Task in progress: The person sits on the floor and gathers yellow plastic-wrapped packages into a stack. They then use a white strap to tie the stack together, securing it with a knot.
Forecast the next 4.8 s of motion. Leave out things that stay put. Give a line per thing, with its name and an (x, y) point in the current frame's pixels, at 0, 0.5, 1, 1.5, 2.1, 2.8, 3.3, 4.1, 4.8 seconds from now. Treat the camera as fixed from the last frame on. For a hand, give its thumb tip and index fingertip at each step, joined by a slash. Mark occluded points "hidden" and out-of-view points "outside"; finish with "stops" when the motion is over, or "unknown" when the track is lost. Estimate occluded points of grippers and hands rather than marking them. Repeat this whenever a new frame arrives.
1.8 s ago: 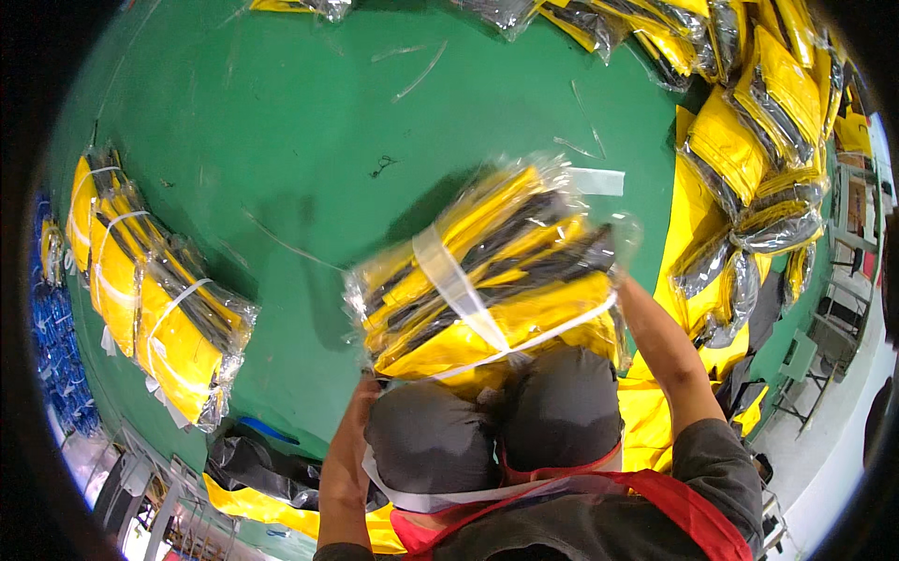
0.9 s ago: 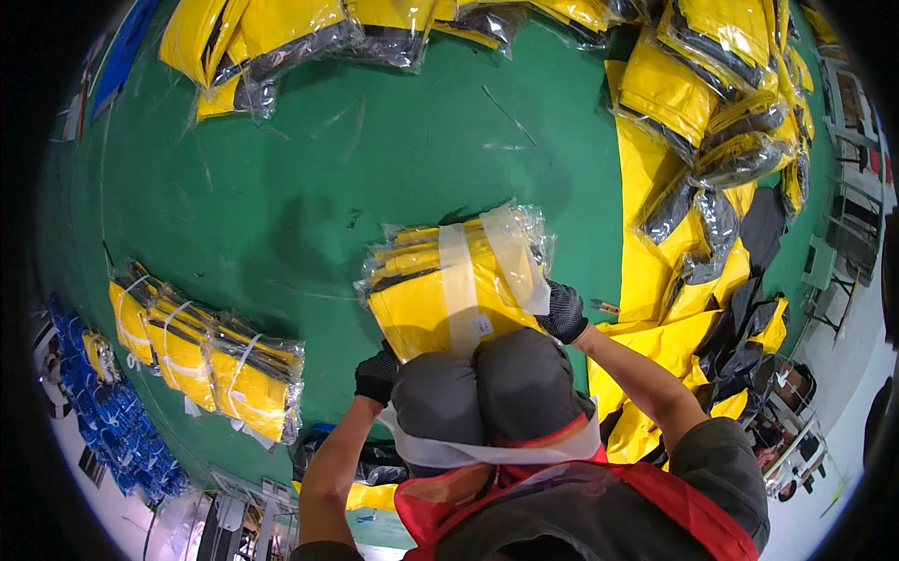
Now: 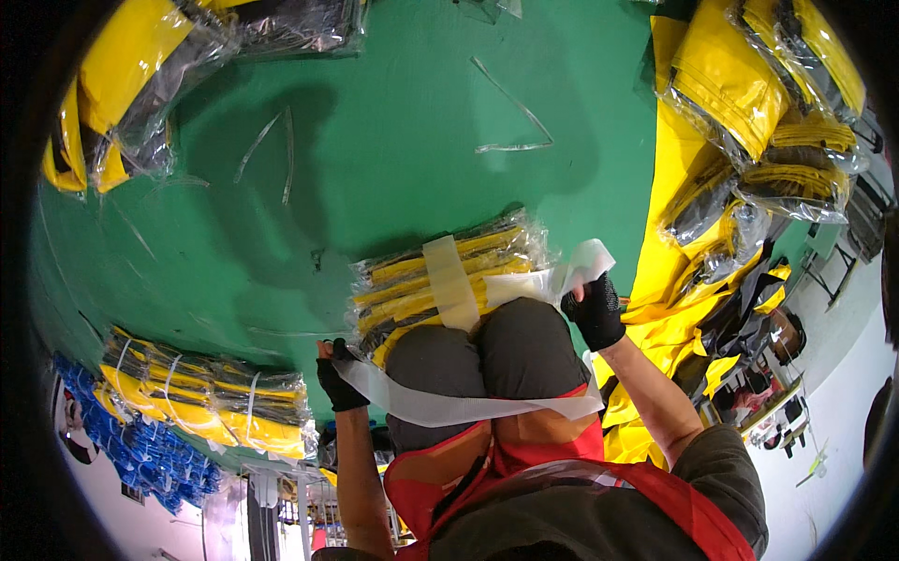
white strap: (548, 280) (561, 283) (460, 292) (432, 284) (450, 299) (441, 313) (489, 355) (475, 351) (519, 246)
left hand: (317, 349)/(330, 359) (365, 438)/(370, 459) (427, 338)/(413, 303) (410, 288)/(396, 285) (420, 328)/(404, 298) (398, 391)/(396, 385) (405, 354)/(408, 347) (299, 404)/(306, 393) (346, 348)/(371, 339)
right hand: (587, 275)/(584, 284) (595, 355)/(589, 364) (376, 352)/(384, 333) (446, 274)/(432, 265) (445, 263)/(455, 255) (460, 435)/(462, 420) (363, 375)/(382, 368) (362, 350)/(365, 349) (386, 378)/(392, 375)

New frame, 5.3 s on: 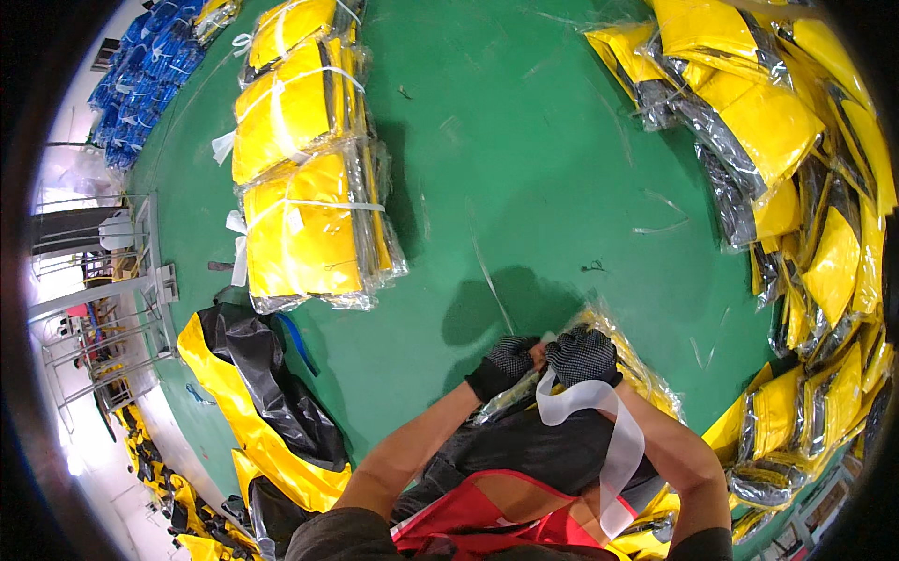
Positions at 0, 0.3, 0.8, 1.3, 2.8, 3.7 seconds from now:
white strap: (611, 414) (651, 419) (615, 447) (597, 383) (552, 470) (553, 460)
left hand: (537, 338)/(541, 351) (522, 327)/(531, 340) (530, 318)/(531, 332) (529, 349)/(531, 350) (543, 371)/(545, 360) (522, 347)/(524, 335)
right hand: (548, 353)/(559, 353) (567, 394)/(581, 389) (566, 409)/(562, 408) (540, 324)/(535, 331) (552, 354)/(549, 354) (546, 359)/(548, 353)

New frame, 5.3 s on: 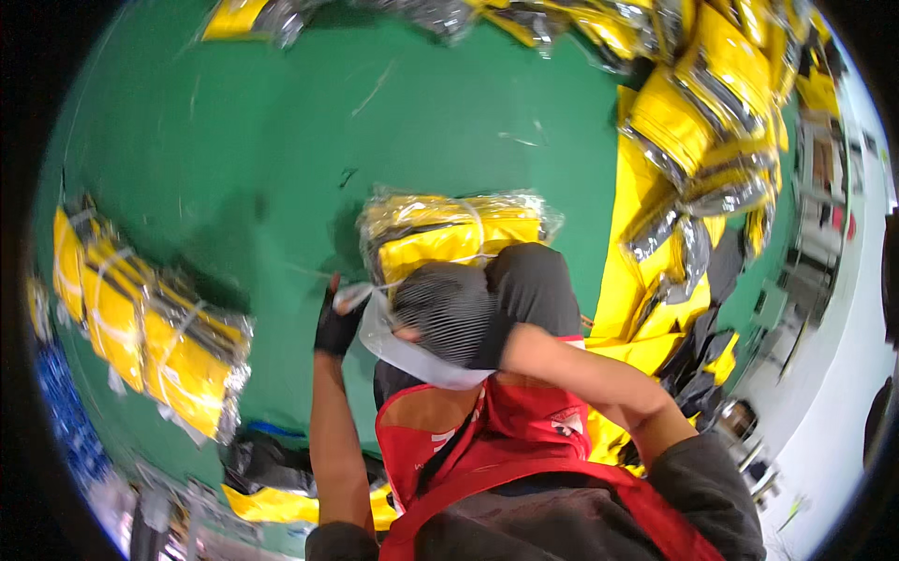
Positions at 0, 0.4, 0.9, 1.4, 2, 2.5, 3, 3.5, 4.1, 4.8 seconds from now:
bundle of yellow wrapped packages: (457, 238) (456, 247) (462, 249) (462, 271) (462, 271) (462, 271) (462, 271) (465, 268) (191, 139) hidden
white strap: (407, 358) (440, 418) (426, 436) (421, 447) (365, 409) (367, 441) (367, 444) (368, 424) (411, 473) (538, 440)
orange and black thread snips: hidden (588, 321) (588, 321) (565, 315) (511, 300) (370, 339) (381, 341) hidden hidden (557, 428)
roll of white strap: hidden hidden (561, 428) (561, 428) hidden hidden hidden hidden hidden (527, 446)
left hand: (351, 280)/(353, 263) (370, 267)/(361, 247) (460, 306)/(433, 299) (369, 325)/(340, 289) (359, 334)/(364, 316) (349, 341)/(365, 343) (351, 343)/(367, 343) (353, 330)/(345, 316) (426, 385)/(411, 324) (564, 413)/(558, 383)
right hand: (407, 330)/(412, 312) (518, 276)/(528, 257) (479, 302)/(491, 291) (565, 326)/(575, 314) (519, 299)/(507, 285) (366, 327)/(373, 346) (366, 327)/(372, 345) (555, 265)/(544, 266) (219, 178)/(216, 177) (557, 418)/(538, 427)

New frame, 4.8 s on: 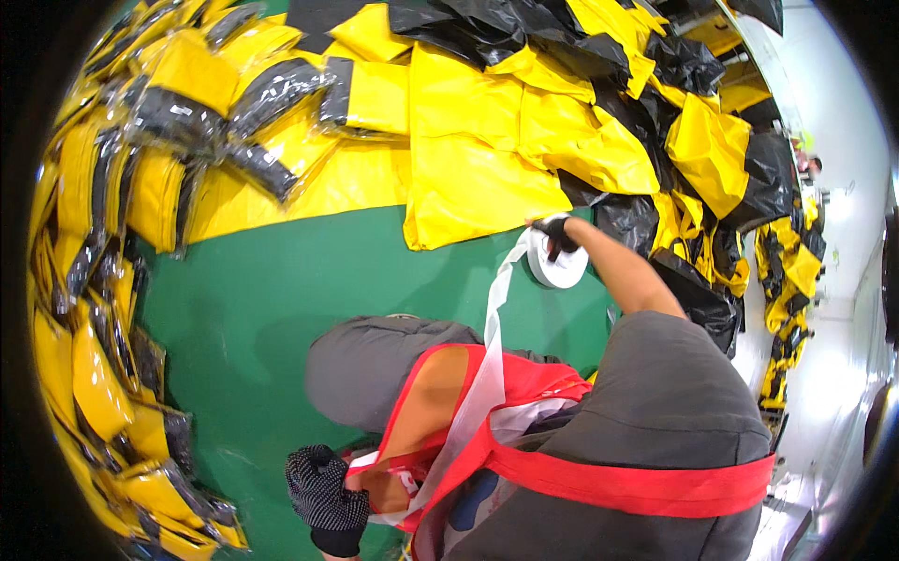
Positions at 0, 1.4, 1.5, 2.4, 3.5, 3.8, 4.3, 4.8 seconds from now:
white strap: (492, 344) (111, 346) (128, 288) (273, 431) (304, 346) (303, 336) (282, 340) (262, 415)
orange and black thread snips: (535, 222) hidden hidden (327, 199) (312, 214) (308, 218) (266, 212) (266, 212)
roll of white strap: (558, 259) (529, 252) (529, 252) (529, 252) (529, 252) (529, 252) hidden hidden
yellow and black wrapped package: (281, 154) (281, 154) (281, 154) (281, 154) (281, 154) (281, 154) (299, 124) (237, 333)
yellow and black wrapped package: (162, 199) (162, 199) (162, 199) (162, 199) (162, 199) (162, 199) (162, 199) (161, 298)
left hand: (358, 469)/(338, 460) (151, 523)/(140, 521) (169, 532)/(157, 532) (289, 557)/(259, 541) (264, 410)/(267, 413) (250, 419)/(235, 405) (233, 403)/(233, 395) (246, 446)/(252, 434)

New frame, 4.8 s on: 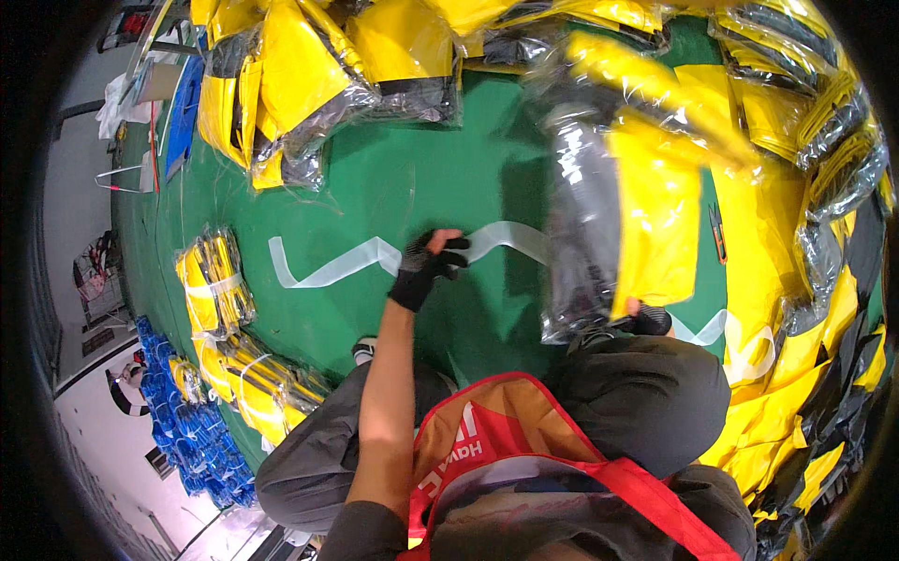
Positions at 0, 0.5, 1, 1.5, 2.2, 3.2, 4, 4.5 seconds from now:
white strap: (485, 241) (325, 275) (552, 242) stops
yellow and black wrapped package: (618, 231) (444, 277) (439, 272) (451, 262) (412, 204) (412, 204) (412, 204) hidden
yellow and black wrapped package: (646, 95) (592, 145) (585, 142) (599, 147) (452, 273) (456, 258) stops
yellow and black wrapped package: (312, 77) (312, 77) (312, 77) (312, 77) (312, 77) (310, 65) (369, 108) (332, 106)
yellow and black wrapped package: (229, 101) (229, 101) (229, 101) (229, 101) (229, 101) (240, 98) (224, 76) (224, 76)
left hand: (443, 234)/(458, 234) (358, 245)/(353, 251) (450, 270)/(404, 253) (463, 263)/(417, 238) (425, 317)/(407, 295) (200, 121)/(188, 129) (318, 137)/(314, 140) (248, 159)/(298, 147)
right hand: (662, 294)/(640, 291) (505, 311)/(505, 302) (607, 163)/(644, 135) (652, 117)/(654, 105) (504, 273)/(503, 260) (310, 122)/(341, 119) (368, 76)/(393, 72) (312, 66)/(400, 2)

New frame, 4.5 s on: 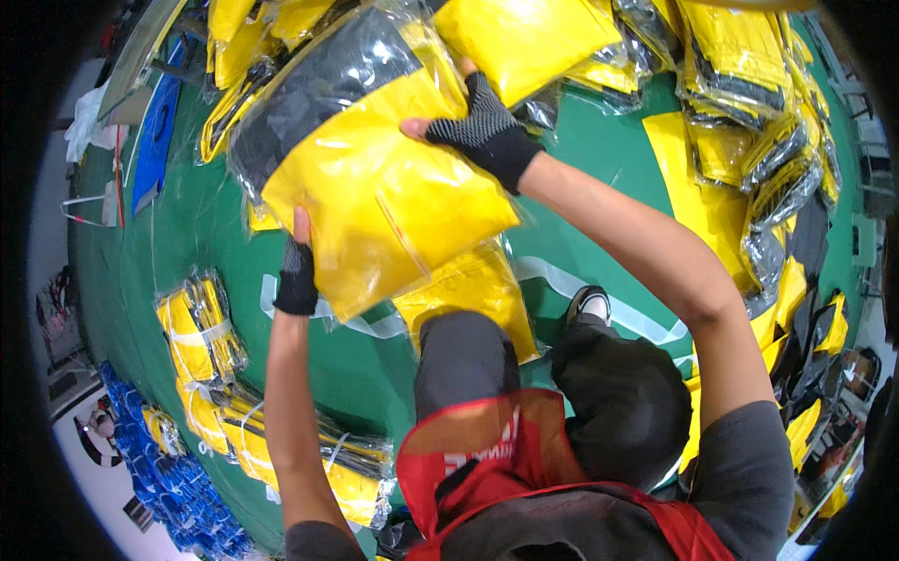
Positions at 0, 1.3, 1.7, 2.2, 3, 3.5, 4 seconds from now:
yellow and black wrapped package: (372, 161) (457, 306) (457, 306) (457, 306) (457, 306) (457, 306) hidden
yellow and black wrapped package: (523, 42) (523, 42) (551, 71) (589, 217) (587, 218) (600, 205) (445, 289)
left hand: (293, 209)/(337, 199) (316, 145)/(332, 146) (338, 31)/(353, 20) (545, 219)/(544, 205) (624, 178)/(590, 158) (590, 156)/(592, 175) (321, 363)/(359, 346)
right hand: (408, 134)/(457, 75) (536, 112)/(543, 120) (616, 81)/(611, 76) (666, 219)/(655, 227) (599, 265)/(574, 276) (654, 215)/(635, 214) (536, 298)/(530, 252)

